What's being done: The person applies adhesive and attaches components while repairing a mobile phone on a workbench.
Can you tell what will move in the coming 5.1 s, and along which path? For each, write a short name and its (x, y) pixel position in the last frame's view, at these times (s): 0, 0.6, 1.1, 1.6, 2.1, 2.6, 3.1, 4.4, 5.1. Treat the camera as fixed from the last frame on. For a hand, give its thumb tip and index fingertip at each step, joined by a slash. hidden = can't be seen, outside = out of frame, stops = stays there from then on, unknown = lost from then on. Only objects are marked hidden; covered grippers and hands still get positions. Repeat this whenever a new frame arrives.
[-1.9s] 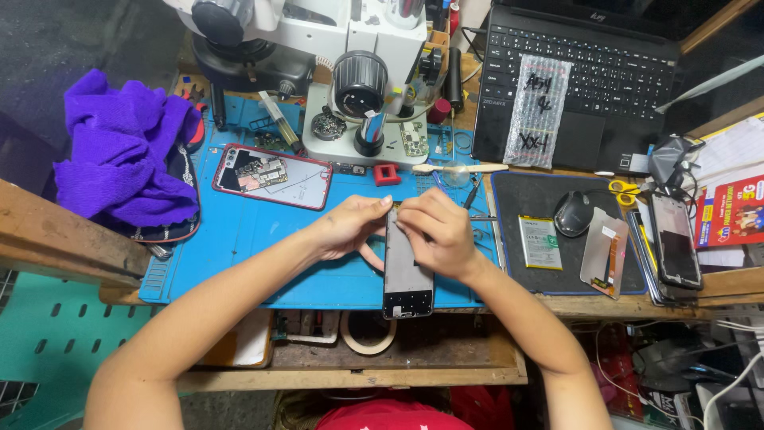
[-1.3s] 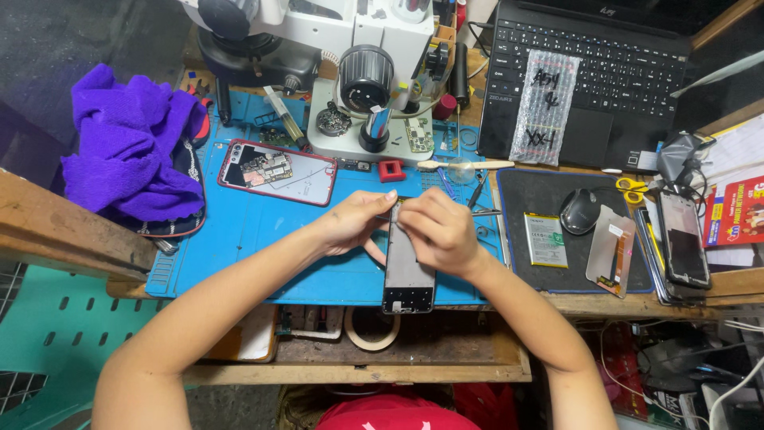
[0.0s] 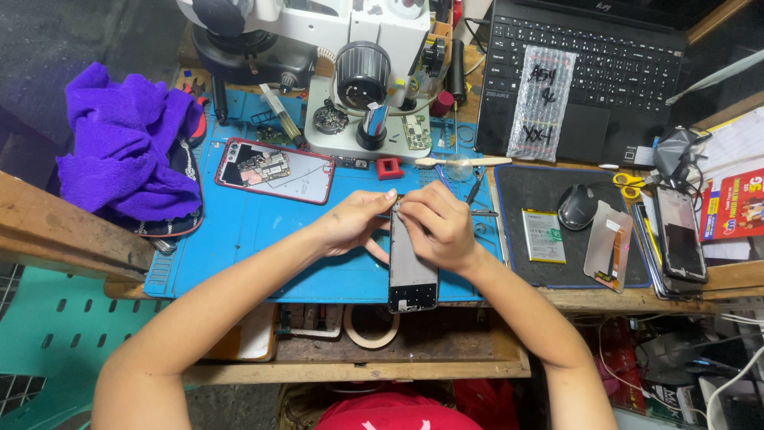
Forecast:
right hand: (402, 212)/(403, 207) (402, 218)/(402, 210) (399, 228)/(398, 223) (401, 219)/(399, 211) (402, 230)/(398, 224) (402, 219)/(401, 213) (400, 220)/(399, 213) (401, 226)/(398, 221) (400, 234)/(400, 228)

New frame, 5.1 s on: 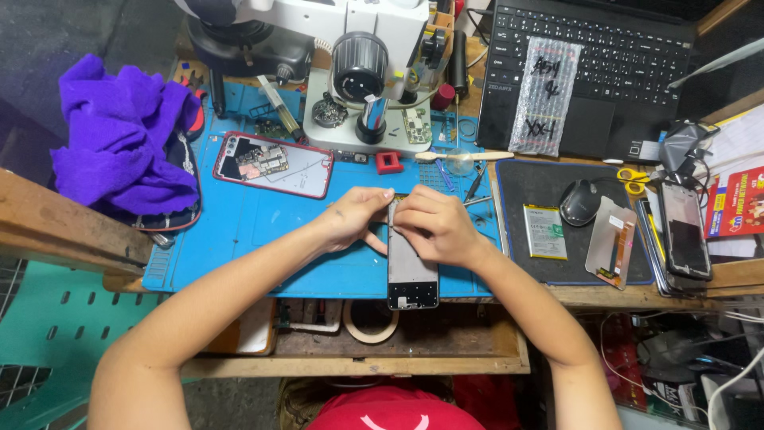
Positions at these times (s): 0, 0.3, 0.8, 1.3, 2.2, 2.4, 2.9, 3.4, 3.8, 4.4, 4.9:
phone frame with grey backing and black end: (413, 254) (412, 252) (411, 243) (418, 219) (417, 221) (416, 221) (414, 223) stops
left hand: (390, 191)/(405, 208) (390, 189)/(405, 207) (391, 184)/(399, 201) (391, 188)/(386, 185) (380, 177)/(375, 183) (381, 176)/(366, 191) (387, 187)/(392, 182) (394, 196)/(391, 184) (390, 190)/(384, 185) (386, 178)/(380, 175) (391, 176)/(381, 180)
right hand: (399, 229)/(398, 223) (399, 219)/(398, 213) (410, 203)/(413, 197) (430, 184)/(443, 157) (431, 186)/(443, 160) (431, 186)/(442, 160) (429, 189)/(441, 162) (429, 189)/(443, 163) (430, 188)/(440, 165) (433, 186)/(444, 160) (427, 188)/(443, 157)

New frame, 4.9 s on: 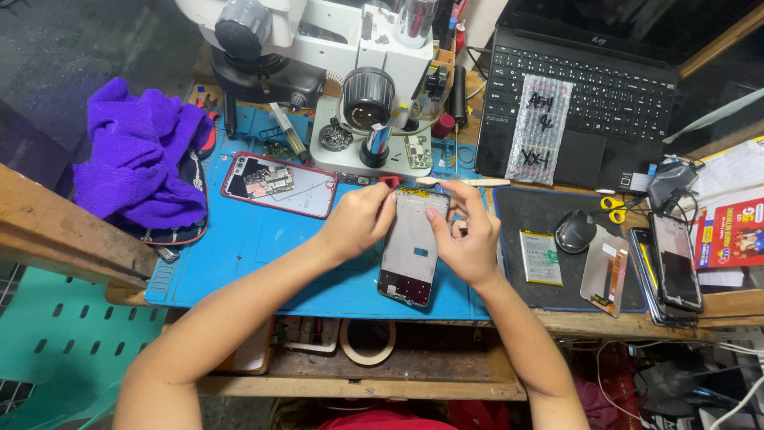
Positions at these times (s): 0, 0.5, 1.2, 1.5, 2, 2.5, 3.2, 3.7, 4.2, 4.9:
left hand: (395, 198)/(385, 202) (390, 209)/(397, 185) (392, 185)/(393, 196) (390, 185)/(393, 196) (386, 191)/(388, 200) (389, 192)/(392, 199) (391, 197)/(392, 205) (392, 200)/(392, 206) (395, 211)/(390, 207) (392, 211)/(386, 212)
right hand: (429, 211)/(446, 182) (431, 209)/(451, 176) (432, 202)/(467, 181) (461, 203)/(469, 190) (400, 212)/(401, 205) (403, 214)/(397, 204) (405, 232)/(396, 215) (405, 221)/(400, 212) (404, 221)/(398, 213) (404, 237)/(395, 226)

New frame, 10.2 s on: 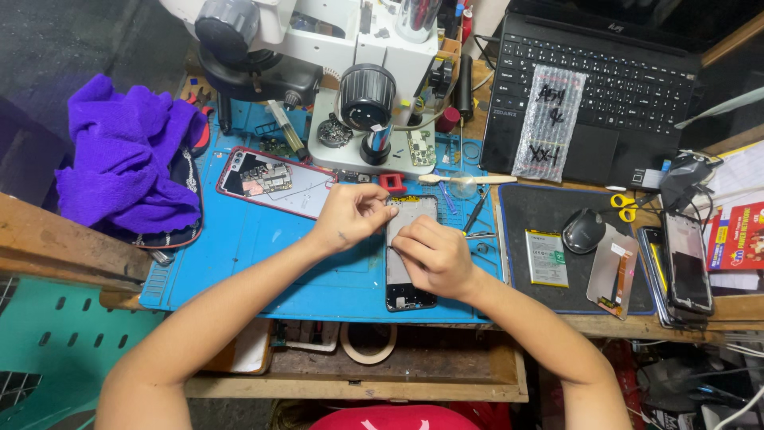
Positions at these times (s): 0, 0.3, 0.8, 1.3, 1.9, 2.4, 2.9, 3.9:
right hand: (401, 249)/(396, 243) (401, 252)/(393, 245) (404, 249)/(396, 243) (402, 256)/(394, 244) (405, 275)/(392, 259) (404, 256)/(399, 253) (403, 251)/(397, 245) (403, 278)/(395, 271)

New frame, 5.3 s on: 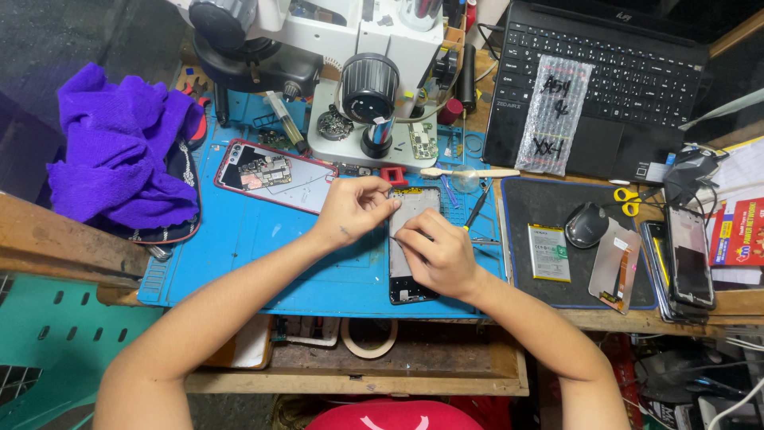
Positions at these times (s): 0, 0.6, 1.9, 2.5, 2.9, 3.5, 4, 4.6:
small thin metal blade tool: (395, 238) (395, 239) hidden (423, 228) (427, 230) (438, 223) hidden hidden
left hand: (397, 203)/(389, 200) (396, 203)/(387, 201) (387, 196)/(384, 189) (402, 231)/(408, 217) (394, 233)/(402, 221) (398, 226)/(386, 216) (371, 257)/(391, 243) (386, 273)/(401, 272)
right hand: (401, 240)/(399, 236) (401, 241)/(398, 236) (405, 280)/(403, 276) (413, 228)/(415, 220) (411, 229)/(417, 222) (424, 222)/(427, 213) (410, 227)/(435, 197) (428, 223)/(423, 198)

